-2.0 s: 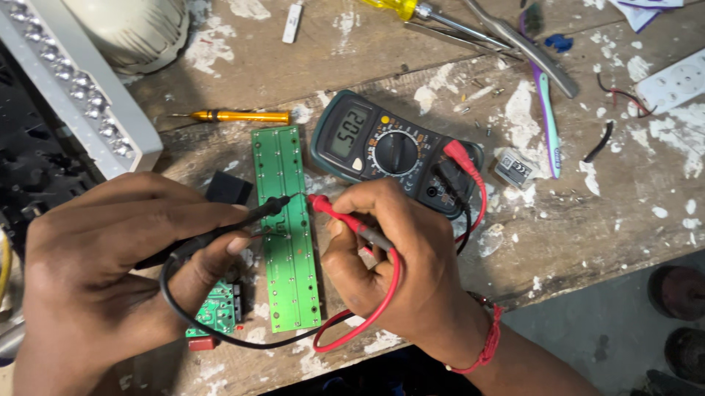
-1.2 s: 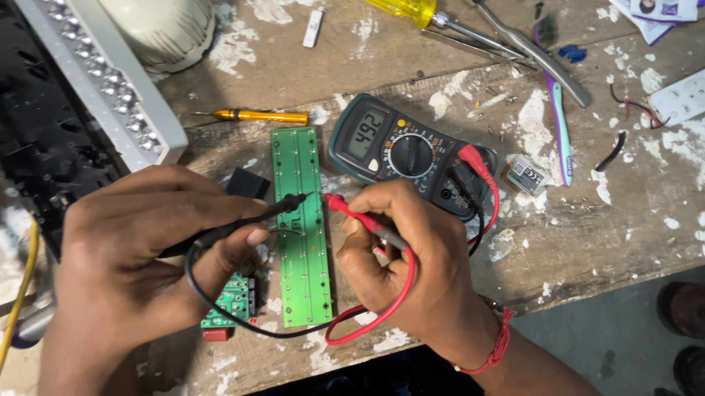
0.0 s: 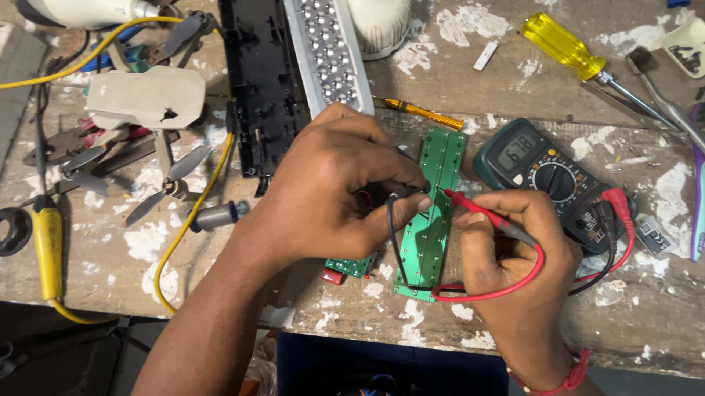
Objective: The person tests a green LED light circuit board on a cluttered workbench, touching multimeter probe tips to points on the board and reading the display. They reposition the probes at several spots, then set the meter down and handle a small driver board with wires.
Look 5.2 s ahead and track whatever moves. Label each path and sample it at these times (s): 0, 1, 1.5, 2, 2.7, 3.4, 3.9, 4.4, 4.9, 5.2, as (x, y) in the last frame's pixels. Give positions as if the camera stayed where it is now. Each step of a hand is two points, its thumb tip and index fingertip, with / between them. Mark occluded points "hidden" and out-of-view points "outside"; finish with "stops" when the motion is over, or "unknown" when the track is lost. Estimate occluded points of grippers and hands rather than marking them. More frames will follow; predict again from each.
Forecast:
red multimeter probe: (491, 218) (488, 221) (486, 221) (485, 221) (486, 223) (486, 222) (488, 220) (473, 216) stops
black multimeter probe: (409, 192) (414, 189) (414, 191) (414, 190) (413, 192) (415, 191) (393, 183) (398, 188) stops
left hand: (416, 210)/(415, 186) (419, 207)/(421, 178) (421, 206)/(418, 174) (416, 207)/(417, 173) (416, 206)/(416, 174) (420, 206)/(419, 177) (403, 199)/(402, 175) (403, 206)/(403, 181) stops
right hand: (477, 215)/(483, 204) (475, 220)/(484, 208) (471, 221)/(482, 210) (471, 223)/(484, 213) (469, 226)/(485, 214) (473, 221)/(483, 212) (482, 221)/(484, 207) (463, 216)/(470, 199) (461, 216)/(469, 200) (456, 218)/(467, 203)

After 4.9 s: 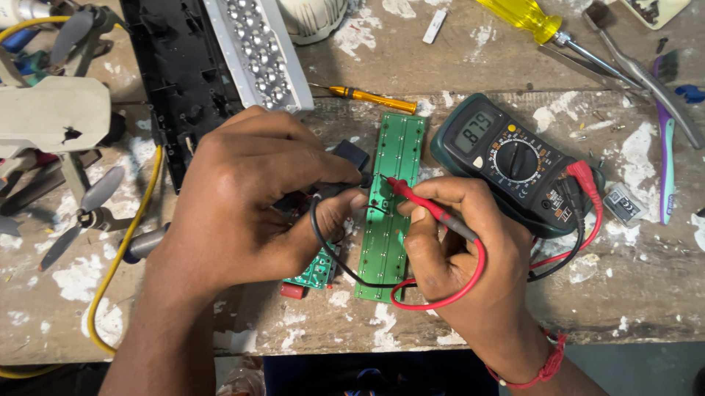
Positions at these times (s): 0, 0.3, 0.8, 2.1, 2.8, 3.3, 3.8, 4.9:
red multimeter probe: (433, 208) (431, 210) (430, 211) (425, 215) (424, 216) (462, 221) (456, 234) (431, 228)
black multimeter probe: (340, 188) (345, 187) (347, 188) (344, 194) (341, 195) (333, 207) (329, 218) (336, 214)
left hand: (357, 211)/(347, 179) (356, 209)/(348, 181) (361, 207)/(351, 178) (354, 210)/(346, 172) (352, 215)/(344, 180) (345, 227)/(338, 194) (343, 244)/(338, 204) (355, 239)/(346, 202)
right hand: (421, 209)/(427, 191) (415, 212)/(425, 194) (414, 212)/(423, 194) (413, 222)/(423, 199) (413, 222)/(421, 203) (447, 218)/(453, 205) (441, 233)/(445, 218) (418, 232)/(425, 217)

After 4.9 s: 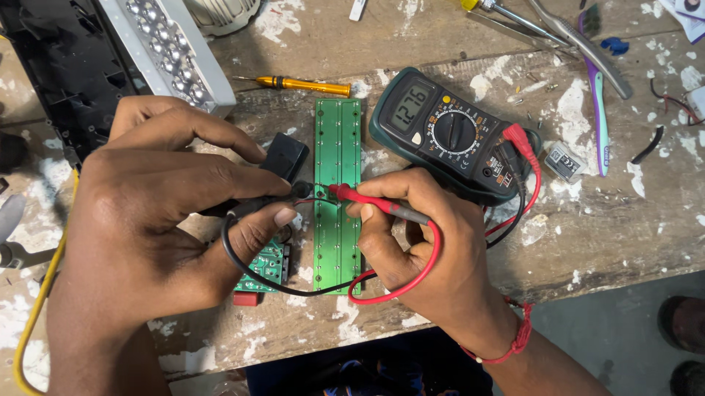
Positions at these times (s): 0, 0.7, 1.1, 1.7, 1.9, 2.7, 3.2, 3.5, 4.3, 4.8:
red multimeter probe: (380, 205) (379, 203) (380, 202) (379, 202) (397, 202) (404, 200) (401, 203) stops
left hand: (295, 225)/(279, 188) (291, 223)/(275, 187) (283, 226)/(272, 184) (287, 223)/(278, 187) (289, 221)/(275, 187) (293, 230)/(288, 192) stops
right hand: (368, 211)/(372, 194) (367, 209)/(371, 195) (366, 211)/(372, 195) (367, 210)/(373, 194) (382, 205)/(386, 193) (394, 203)/(393, 191) (389, 203)/(390, 193) (385, 209)/(388, 198) stops

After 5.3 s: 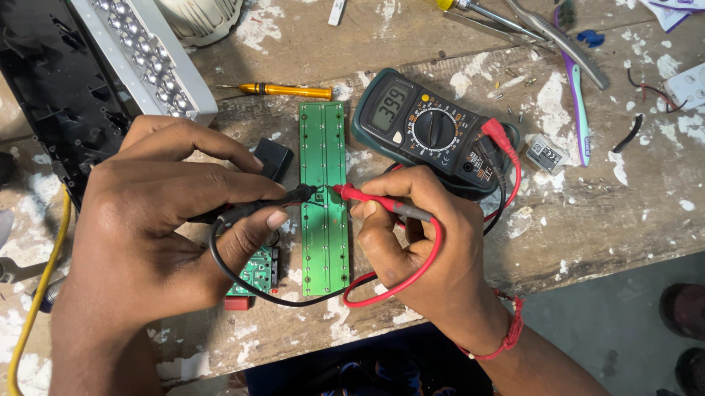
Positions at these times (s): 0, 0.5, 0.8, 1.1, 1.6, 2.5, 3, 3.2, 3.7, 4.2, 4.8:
red multimeter probe: (383, 202) (398, 198) (419, 197) (405, 198) (398, 202) (399, 205) (399, 204) (399, 204) (398, 203) (412, 214) (403, 210)
black multimeter probe: (267, 205) (268, 203) (284, 208) (285, 208) (287, 213) (289, 216) (288, 216) (288, 216) (289, 215) (280, 223) (286, 230)
left hand: (290, 225)/(277, 187) (284, 227)/(277, 186) (293, 237)/(289, 196) (295, 233)/(291, 197) (298, 235)/(295, 193) (303, 240)/(295, 198) (302, 240)/(297, 195) (300, 239)/(295, 196) (303, 240)/(297, 197) (301, 241)/(290, 208) (298, 250)/(295, 216)
right hand: (369, 207)/(376, 196) (389, 198)/(390, 187) (409, 193)/(408, 187) (393, 198)/(392, 187) (388, 203)/(389, 198) (387, 206)/(389, 197) (388, 207)/(390, 196) (387, 206)/(389, 197) (388, 204)/(390, 199) (405, 209)/(400, 214) (394, 209)/(392, 211)

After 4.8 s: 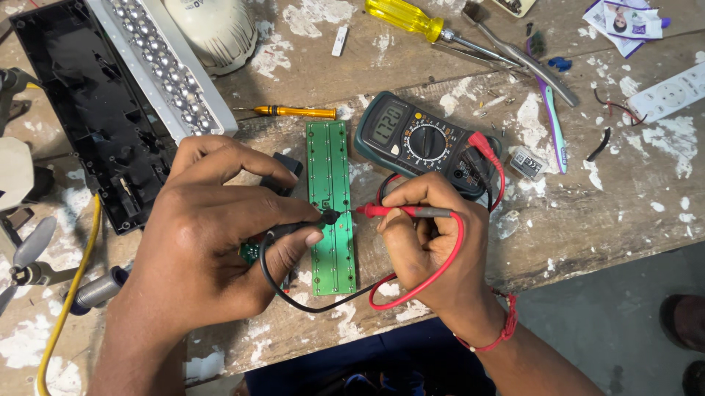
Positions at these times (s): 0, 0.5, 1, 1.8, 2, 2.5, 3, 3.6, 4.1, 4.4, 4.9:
red multimeter probe: (403, 211) (401, 213) (400, 214) (400, 214) (400, 214) (411, 217) (404, 212) (388, 221) (380, 225) stops
black multimeter probe: (304, 224) (305, 225) (304, 226) (307, 226) (307, 226) (301, 230) (283, 229) (290, 232) (288, 236) stops
left hand: (315, 242)/(312, 212) (315, 241)/(309, 211) (318, 243)/(315, 213) (322, 246)/(314, 211) (322, 248)/(314, 212) (314, 249)/(310, 217) (299, 251)/(289, 230) (297, 256)/(286, 228) (299, 258)/(290, 230) (297, 257)/(290, 227) (298, 259)/(286, 231)
right hand: (395, 210)/(394, 212) (394, 213)/(393, 215) (392, 215)/(393, 213) (393, 215)/(394, 213) (392, 215)/(393, 212) (400, 214)/(399, 217) (394, 211)/(393, 205) (371, 226)/(375, 214) (370, 229)/(370, 221) (368, 233)/(368, 224) (366, 234)/(367, 227)

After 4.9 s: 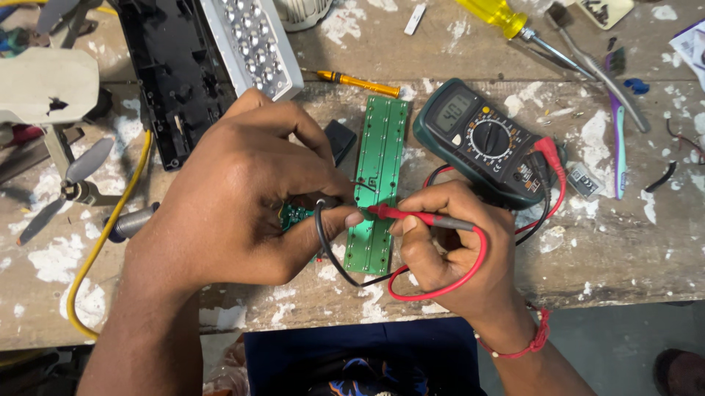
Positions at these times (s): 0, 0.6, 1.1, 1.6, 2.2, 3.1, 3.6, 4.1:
green and black digital multimeter: (490, 139) (490, 139) (490, 139) (490, 139) (490, 139) outside outside outside
red multimeter probe: (422, 218) (459, 196) (399, 134) (289, 91) (333, 89) outside outside hidden
black multimeter probe: (338, 206) (340, 175) (364, 101) (268, 64) (357, 118) outside outside hidden
left hand: (346, 228)/(339, 198) (349, 196)/(355, 162) (375, 193)/(380, 99) (295, 129)/(279, 78) (353, 126)/(346, 96) outside outside outside
right hand: (408, 220)/(411, 212) (446, 206)/(454, 176) (411, 202)/(407, 118) (261, 259)/(277, 199) (549, 183)/(545, 172) (519, 68)/outside outside outside

